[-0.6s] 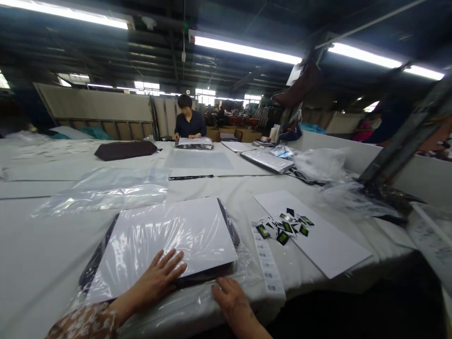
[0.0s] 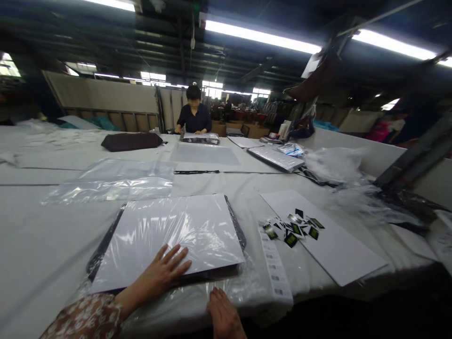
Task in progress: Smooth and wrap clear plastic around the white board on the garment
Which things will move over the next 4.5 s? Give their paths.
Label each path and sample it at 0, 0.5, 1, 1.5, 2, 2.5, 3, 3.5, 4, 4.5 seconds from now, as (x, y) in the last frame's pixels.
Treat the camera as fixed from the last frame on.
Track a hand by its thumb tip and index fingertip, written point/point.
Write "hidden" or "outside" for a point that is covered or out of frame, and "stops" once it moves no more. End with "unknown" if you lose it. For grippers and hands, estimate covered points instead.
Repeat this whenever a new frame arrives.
garment with white board in clear plastic bag: (173, 237) (173, 237) (173, 237) (175, 233) (176, 235) (177, 230) (178, 229) (174, 232) stops
left hand: (175, 271)/(189, 262) (175, 281)/(189, 263) (166, 281)/(185, 260) (161, 268)/(185, 259) (168, 266)/(188, 257) (169, 265)/(189, 256) (165, 264)/(188, 253) (173, 280)/(188, 261) (169, 286)/(188, 258) (173, 264)/(187, 253)
right hand: (217, 304)/(206, 302) (223, 270)/(216, 254) (239, 268)/(251, 245) (225, 276)/(217, 275) (220, 273)/(215, 280) (221, 278)/(212, 279) (213, 277)/(206, 280) (210, 267)/(210, 271) (211, 258)/(211, 266) unknown

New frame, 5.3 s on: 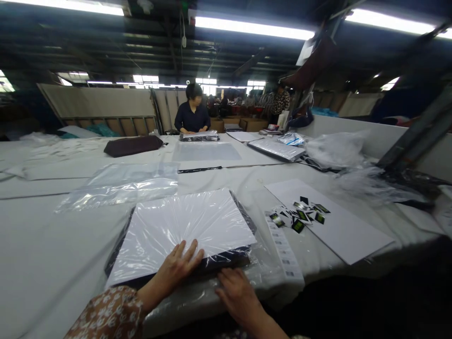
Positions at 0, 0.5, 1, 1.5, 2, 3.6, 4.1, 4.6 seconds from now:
garment with white board in clear plastic bag: (184, 232) (184, 231) (185, 231) (186, 230) (193, 228) (186, 234) (193, 226) (188, 225)

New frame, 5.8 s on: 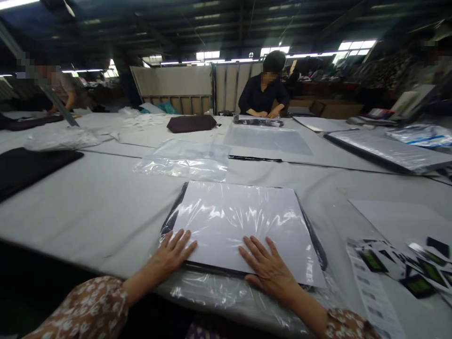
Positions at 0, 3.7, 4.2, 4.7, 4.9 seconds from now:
garment with white board in clear plastic bag: (239, 224) (230, 224) stops
left hand: (183, 254)/(197, 243) (223, 272)/(237, 256) (224, 276)/(239, 262) stops
right hand: (244, 274)/(239, 249) outside unknown

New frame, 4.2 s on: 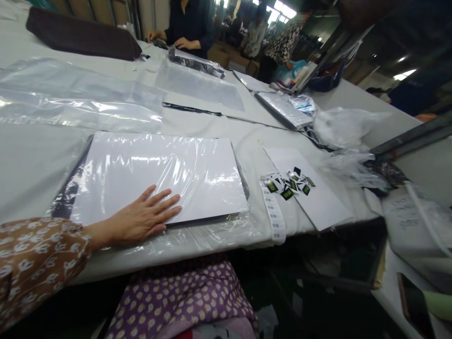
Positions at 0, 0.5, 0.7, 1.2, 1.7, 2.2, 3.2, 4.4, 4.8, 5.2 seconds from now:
garment with white board in clear plastic bag: (161, 177) (161, 177) (161, 177) (161, 177) (178, 172) (176, 172) (176, 176) (175, 177) (173, 178) (170, 177)
left hand: (166, 227)/(181, 210) (166, 224)/(182, 210) (167, 225)/(182, 208) (170, 221)/(185, 202) (167, 219)/(178, 207) (144, 227)/(159, 220) (152, 234)/(158, 229) (149, 224)/(153, 226) (154, 208)/(150, 220) (159, 201)/(153, 214)

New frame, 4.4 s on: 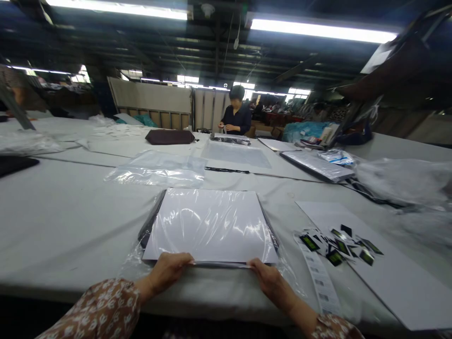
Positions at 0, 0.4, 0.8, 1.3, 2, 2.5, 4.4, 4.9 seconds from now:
garment with white board in clear plastic bag: (210, 223) (209, 223) (207, 222) (207, 225) (212, 223) (209, 223) (187, 201) (185, 197)
left hand: (189, 260)/(191, 265) (194, 246)/(190, 258) (197, 242)/(191, 254) (197, 243)/(189, 255) (198, 242)/(189, 257) (200, 239)/(191, 254) (130, 253)/(139, 245) (130, 243)/(134, 249)
right hand: (253, 266)/(248, 269) (249, 246)/(250, 256) (257, 234)/(264, 241) (297, 280)/(289, 267) (281, 241)/(279, 250) (288, 242)/(285, 236) unknown

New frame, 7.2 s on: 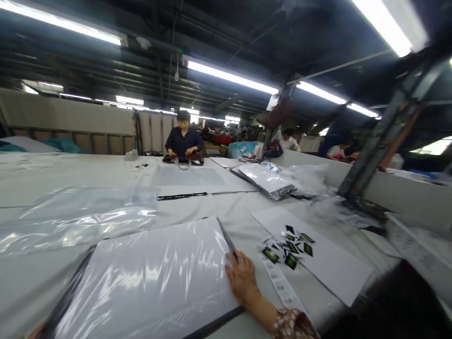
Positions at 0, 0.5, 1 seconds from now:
garment with white board in clear plastic bag: (152, 278) (159, 265) (178, 275)
right hand: (226, 267)/(222, 257) (234, 270)/(233, 255) (320, 334)/(323, 337)

